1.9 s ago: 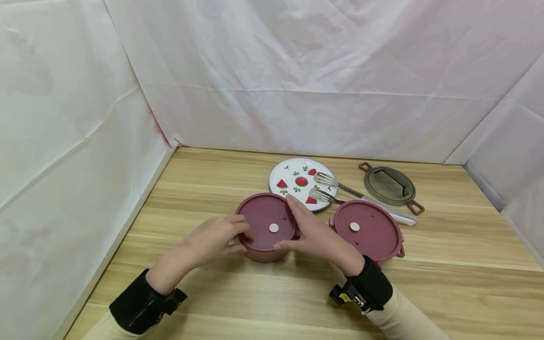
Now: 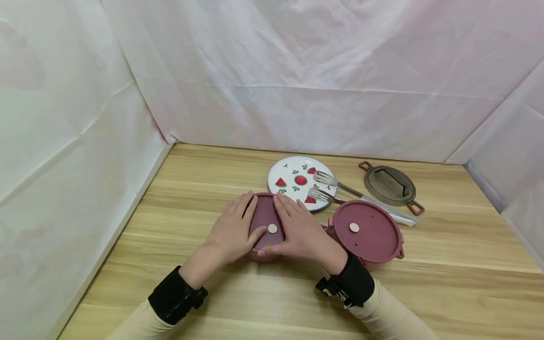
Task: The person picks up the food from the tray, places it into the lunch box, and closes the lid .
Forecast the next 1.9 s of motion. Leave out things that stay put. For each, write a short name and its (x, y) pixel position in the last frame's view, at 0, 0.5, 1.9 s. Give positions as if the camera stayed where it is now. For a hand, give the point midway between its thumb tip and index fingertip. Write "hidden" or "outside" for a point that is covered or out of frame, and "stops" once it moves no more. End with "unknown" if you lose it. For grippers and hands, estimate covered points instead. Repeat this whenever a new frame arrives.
left hand: (260, 212) (260, 212) (288, 212)
right hand: (267, 226) (266, 226) (299, 221)

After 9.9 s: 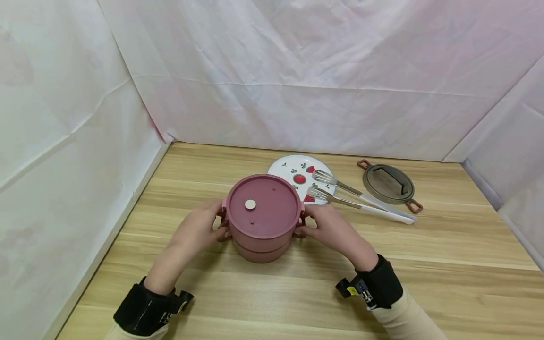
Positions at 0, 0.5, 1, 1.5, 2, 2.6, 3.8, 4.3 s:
left hand: (228, 220) (227, 219) (227, 221) (227, 220) (227, 220) (228, 222) (235, 197) (236, 199)
right hand: (293, 224) (295, 224) (295, 223) (294, 220) (295, 220) (294, 222) (293, 222) (300, 215)

